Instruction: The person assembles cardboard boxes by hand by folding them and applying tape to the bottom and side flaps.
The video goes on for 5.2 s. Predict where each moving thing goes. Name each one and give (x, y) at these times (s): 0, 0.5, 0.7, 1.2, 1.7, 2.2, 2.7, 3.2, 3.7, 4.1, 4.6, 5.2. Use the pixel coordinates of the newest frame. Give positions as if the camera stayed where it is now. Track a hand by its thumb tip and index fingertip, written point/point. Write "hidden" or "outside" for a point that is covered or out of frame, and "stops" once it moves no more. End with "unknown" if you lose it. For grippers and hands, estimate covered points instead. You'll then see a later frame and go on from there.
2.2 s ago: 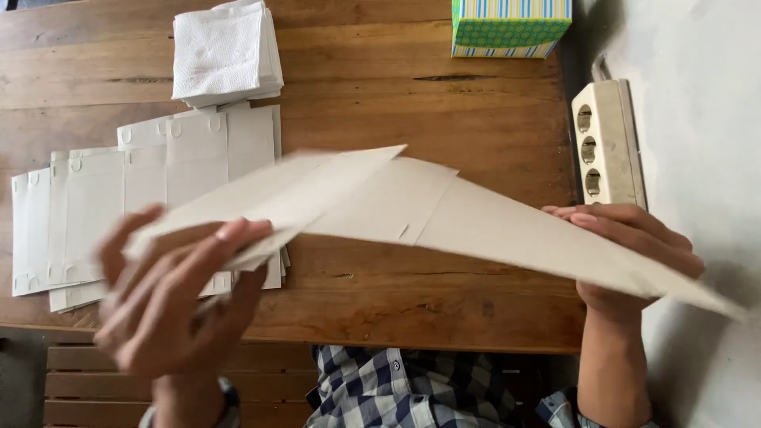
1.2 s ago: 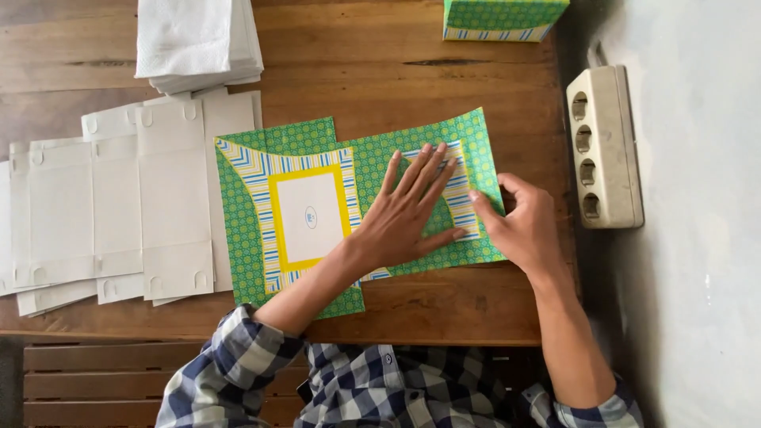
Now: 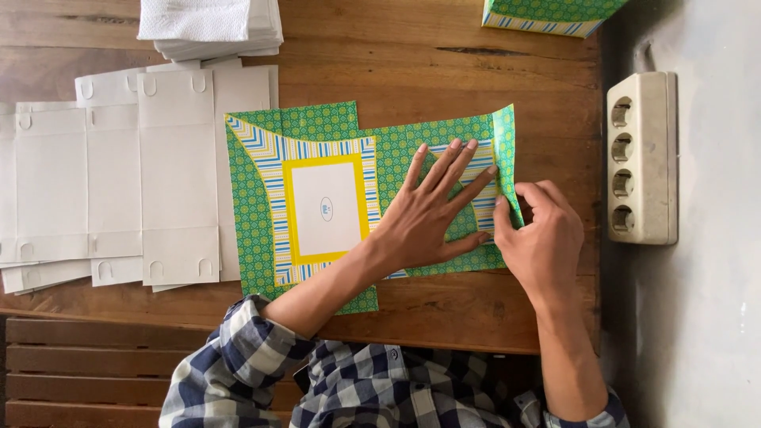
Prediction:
left hand: (488, 237)/(496, 170) (488, 242)/(495, 171) (489, 242)/(494, 171) (487, 241)/(493, 169) (487, 241)/(494, 169) (487, 241)/(493, 167) (488, 240)/(493, 167) (494, 236)/(495, 164) (491, 241)/(491, 165) (489, 244)/(491, 169) (490, 245)/(494, 167) (499, 237)/(533, 194)
right hand: (505, 200)/(510, 194) (505, 191)/(514, 198) (494, 178)/(518, 205) (505, 180)/(514, 199) (506, 176)/(516, 198) (507, 183)/(503, 197) (525, 178)/(511, 205) (526, 140)/(548, 180) (522, 138)/(545, 181) (504, 148)/(507, 194) (504, 238)/(519, 229) (511, 238)/(510, 230)

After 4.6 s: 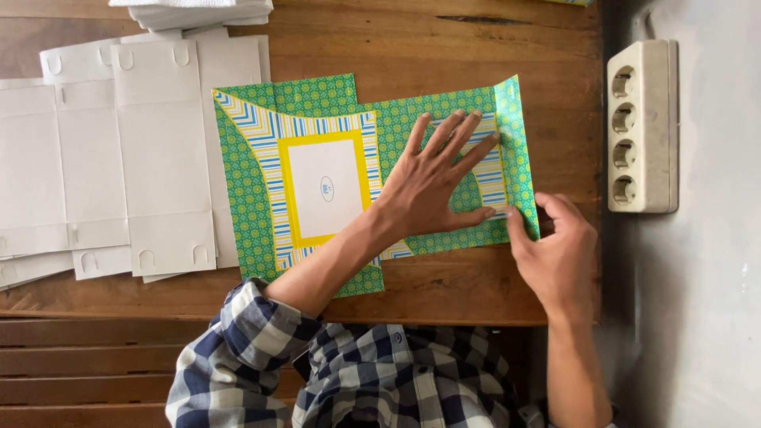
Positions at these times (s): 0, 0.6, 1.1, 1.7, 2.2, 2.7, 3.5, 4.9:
left hand: (494, 218)/(496, 139) (501, 210)/(539, 163) (488, 205)/(500, 163) (488, 210)/(497, 164) (508, 213)/(488, 156) (504, 227)/(486, 117) (503, 231)/(484, 119) (499, 236)/(482, 120)
right hand: (509, 210)/(523, 201) (515, 210)/(514, 202) (496, 223)/(498, 193) (515, 172)/(507, 167) (494, 117)/(511, 152) (492, 116)/(512, 152) (489, 138)/(515, 159) (489, 204)/(519, 210)

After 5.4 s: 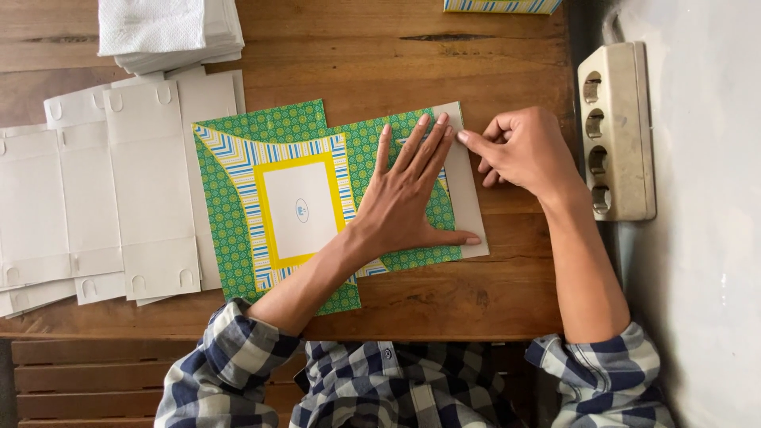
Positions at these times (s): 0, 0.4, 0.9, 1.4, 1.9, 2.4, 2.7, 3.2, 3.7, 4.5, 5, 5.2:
right hand: (457, 137)/(478, 162) (459, 172)/(494, 192) (467, 207)/(512, 211) (452, 176)/(480, 196) (461, 132)/(484, 163) (464, 159)/(493, 181) (469, 178)/(499, 196) (474, 208)/(505, 219) (479, 242)/(499, 239) (460, 148)/(482, 167) (469, 191)/(501, 202) (470, 207)/(506, 213)

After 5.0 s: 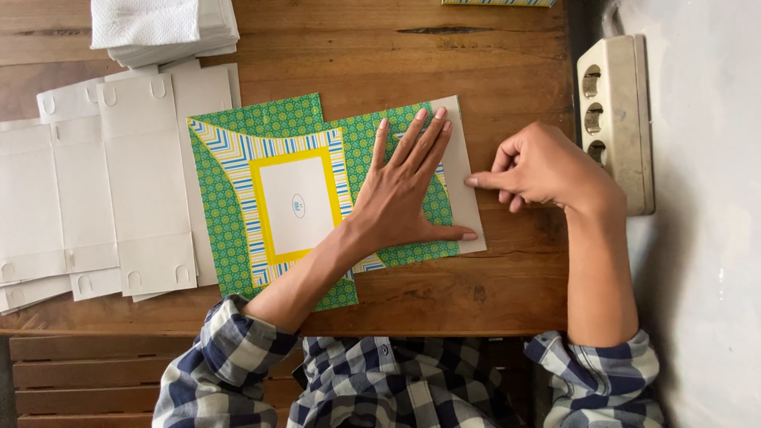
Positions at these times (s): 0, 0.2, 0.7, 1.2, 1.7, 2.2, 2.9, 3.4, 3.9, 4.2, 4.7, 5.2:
green patterned cardboard box blank: (346, 196) (346, 197) (346, 196) (347, 198) (346, 196) (346, 197) (348, 197) (347, 197) (346, 204) (348, 204) (348, 224) (413, 177)
left hand: (476, 240)/(450, 123) (477, 239)/(451, 124) (475, 239)/(450, 124) (478, 242)/(453, 125) (477, 240)/(450, 124) (477, 242)/(450, 124) (479, 240)/(454, 124) (476, 241)/(450, 125) (466, 222)/(424, 109) (461, 215)/(422, 107) (408, 246)/(409, 142) outside
right hand: (468, 183)/(501, 195) (469, 200)/(505, 205) (473, 227)/(497, 231) (458, 134)/(482, 170) (464, 181)/(506, 195) (470, 219)/(505, 218) (462, 146)/(483, 166) (472, 220)/(506, 216) (435, 178)/(478, 152) (493, 159)/(473, 126) (481, 190)/(477, 159) (595, 132)/(622, 196)

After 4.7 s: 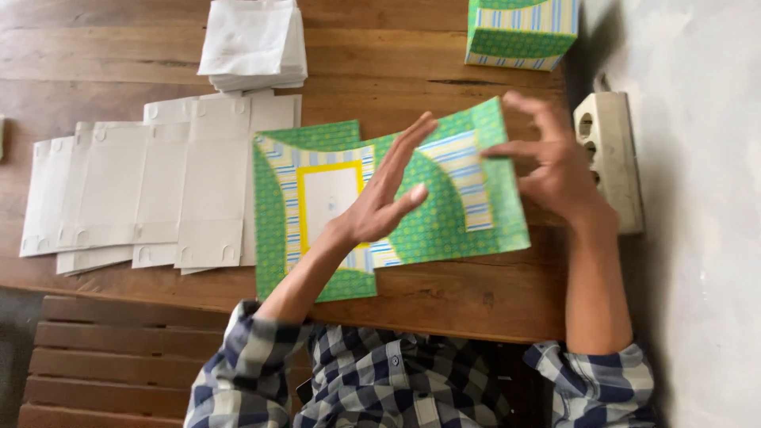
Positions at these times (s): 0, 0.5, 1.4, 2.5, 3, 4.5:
green patterned cardboard box blank: (378, 200) (435, 168) (406, 205) (395, 212) (384, 206) (386, 204)
left hand: (429, 196)/(435, 124) (488, 400)/(501, 368) (491, 266)/(503, 210) (498, 252)/(505, 194) (493, 262)/(490, 187) (494, 260)/(487, 182)
right hand: (490, 178)/(487, 152) (579, 131)/(602, 181) (523, 247)/(529, 244) (497, 248)/(500, 216) (505, 248)/(513, 243) (500, 164)/(521, 168)

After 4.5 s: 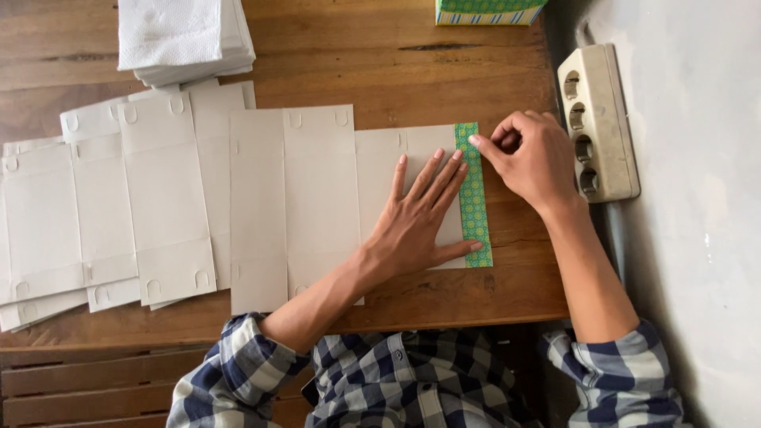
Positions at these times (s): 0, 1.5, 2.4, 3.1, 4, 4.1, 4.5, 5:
green patterned cardboard box blank: (359, 202) (361, 201) (359, 202) (357, 201) (357, 203) (357, 204) (356, 210) (416, 187)
left hand: (482, 249)/(466, 165) (484, 264)/(466, 164) (483, 264)/(467, 163) (481, 264)/(464, 164) (483, 271)/(466, 159) (481, 262)/(461, 156) (472, 264)/(450, 176) (477, 291)/(449, 225)
right hand: (477, 142)/(498, 143) (491, 246)/(505, 231) (480, 176)/(498, 179) (478, 162)/(491, 157) (480, 239)/(496, 213) (482, 216)/(499, 192) (491, 159)/(488, 133) (523, 264)/(542, 238)

